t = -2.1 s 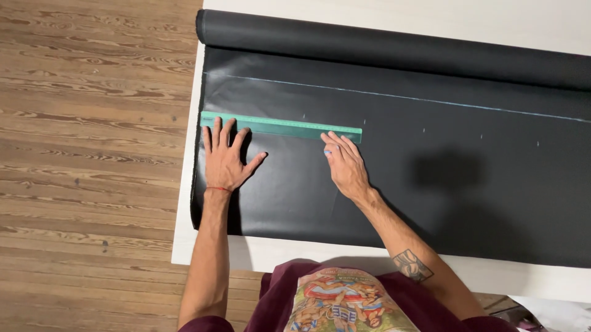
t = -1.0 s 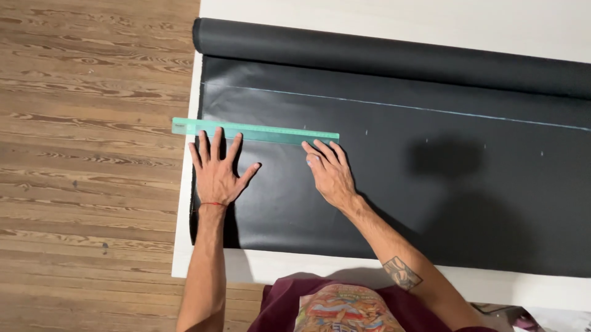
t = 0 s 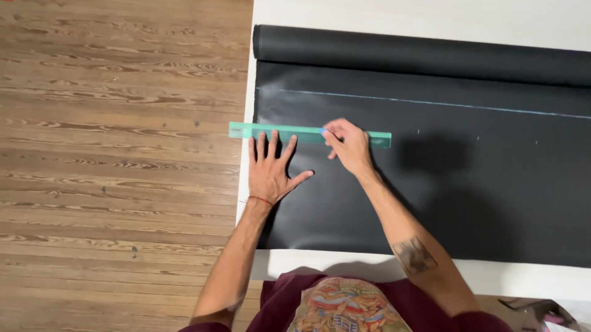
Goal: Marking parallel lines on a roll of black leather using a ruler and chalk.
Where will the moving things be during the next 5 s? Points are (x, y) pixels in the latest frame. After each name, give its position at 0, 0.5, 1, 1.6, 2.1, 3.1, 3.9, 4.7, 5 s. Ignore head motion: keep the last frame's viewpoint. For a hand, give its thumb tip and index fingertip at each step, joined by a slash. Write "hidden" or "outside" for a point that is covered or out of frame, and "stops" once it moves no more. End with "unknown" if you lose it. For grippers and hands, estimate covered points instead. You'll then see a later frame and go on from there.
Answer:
green transparent ruler: (309, 135) (306, 136) (306, 138) (307, 138) (310, 139) (413, 218) outside outside outside
small blue chalk: (324, 131) (298, 124) (301, 124) (301, 125) (301, 124) (420, 255) outside outside outside
left hand: (313, 174)/(295, 137) (311, 173)/(295, 139) (312, 174)/(295, 140) (312, 175)/(295, 140) (314, 175)/(296, 140) (391, 267)/(385, 230) outside outside outside
right hand: (324, 133)/(324, 127) (298, 126)/(296, 119) (301, 124)/(299, 118) (300, 126)/(299, 122) (299, 124)/(299, 119) (420, 255)/(416, 251) outside outside outside

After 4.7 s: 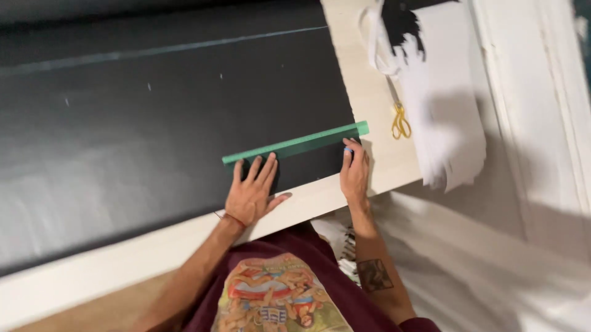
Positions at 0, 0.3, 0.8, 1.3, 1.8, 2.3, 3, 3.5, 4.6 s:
green transparent ruler: (295, 147) (304, 142) (313, 140) (318, 142) stops
small blue chalk: (347, 150) (356, 148) (363, 145) (367, 148) (369, 148) (370, 146) (309, 135) stops
left hand: (288, 198)/(277, 162) (299, 192)/(286, 157) (305, 184)/(294, 155) (304, 182)/(298, 157) (303, 181)/(298, 158) (306, 181)/(300, 158) (311, 183)/(304, 155) stops
right hand: (347, 149)/(346, 145) (357, 148)/(355, 144) (362, 144)/(360, 142) (366, 147)/(363, 145) (368, 147)/(366, 145) (370, 146)/(367, 144) (309, 136)/(307, 132) stops

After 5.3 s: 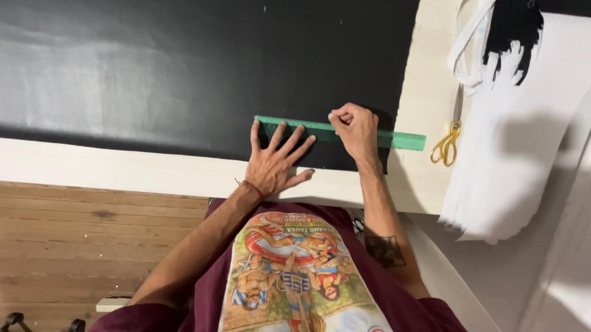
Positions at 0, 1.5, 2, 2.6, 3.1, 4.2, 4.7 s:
green transparent ruler: (340, 134) (336, 138) (336, 138) (336, 139) (335, 140) (316, 74) (322, 77)
small blue chalk: (331, 115) (267, 113) (267, 111) (266, 112) (270, 97) (406, 146) (397, 122)
left hand: (311, 171)/(316, 137) (304, 186)/(305, 145) (304, 186)/(307, 145) (304, 186)/(306, 145) (304, 186)/(308, 143) (314, 93)/(311, 36) (322, 105)/(334, 40)
right hand: (333, 118)/(331, 113) (266, 113)/(267, 109) (266, 112)/(267, 106) (265, 114)/(266, 109) (269, 96)/(271, 84) (404, 147)/(410, 146) (396, 124)/(400, 120)

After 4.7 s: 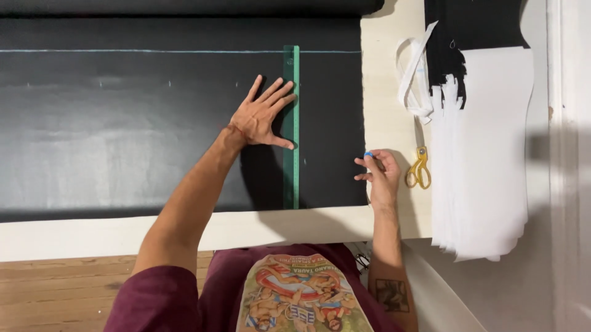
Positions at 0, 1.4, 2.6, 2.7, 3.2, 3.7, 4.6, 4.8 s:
small blue chalk: (368, 154) (320, 74) (338, 49) (333, 43) (321, 55) (306, 56) (301, 58) (303, 88)
right hand: (367, 156)/(371, 152) (322, 73)/(325, 68) (337, 49)/(340, 43) (332, 41)/(335, 38) (319, 53)/(320, 49) (306, 54)/(304, 51) (305, 56)/(301, 57) (301, 87)/(302, 85)

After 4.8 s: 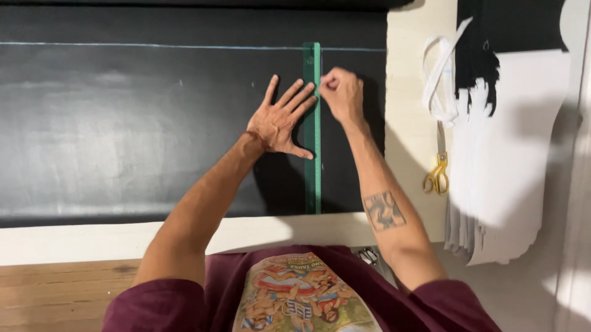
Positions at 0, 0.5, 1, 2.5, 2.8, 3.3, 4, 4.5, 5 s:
green transparent ruler: (312, 128) (315, 125) (281, 149) (245, 136) stops
small blue chalk: (321, 85) (327, 212) (341, 209) (342, 194) (342, 195) (336, 183) (267, 67) (262, 47) (271, 186)
left hand: (314, 160)/(317, 98) (314, 160)/(319, 93) (284, 178)/(283, 118) (248, 167)/(249, 103) stops
right hand: (319, 84)/(321, 82) (327, 218)/(325, 211) (342, 214)/(343, 206) (340, 198)/(346, 190) (340, 199)/(345, 191) (335, 187)/(339, 179) (263, 69)/(267, 62) (261, 46)/(261, 43) (267, 194)/(271, 196)

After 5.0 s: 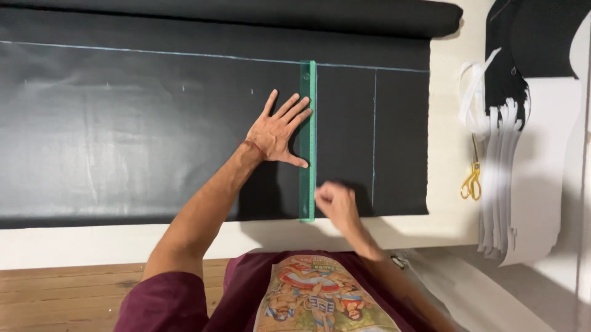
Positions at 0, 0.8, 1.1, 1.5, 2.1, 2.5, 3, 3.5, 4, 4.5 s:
green transparent ruler: (307, 141) (230, 161) (267, 193) (295, 189) (277, 191) (271, 192) (270, 194) (269, 194) (267, 195) (265, 194)
small blue chalk: (318, 191) (353, 208) (349, 206) (342, 209) (322, 211) (324, 211) (324, 210) (323, 211) (259, 183) (259, 181)
left hand: (307, 170)/(311, 112) (244, 182)/(210, 138) (267, 214)/(242, 185) (288, 218)/(274, 190) (261, 225)/(254, 195) (256, 227)/(247, 198) (255, 227)/(247, 199) (254, 228)/(246, 199) (255, 246)/(245, 202) (248, 248)/(245, 201)
right hand: (314, 198)/(317, 200) (354, 212)/(354, 204) (351, 207)/(348, 203) (341, 210)/(339, 208) (321, 213)/(320, 211) (321, 212)/(321, 210) (322, 212)/(322, 211) (323, 211)/(321, 207) (259, 184)/(260, 178) (259, 182)/(259, 178)

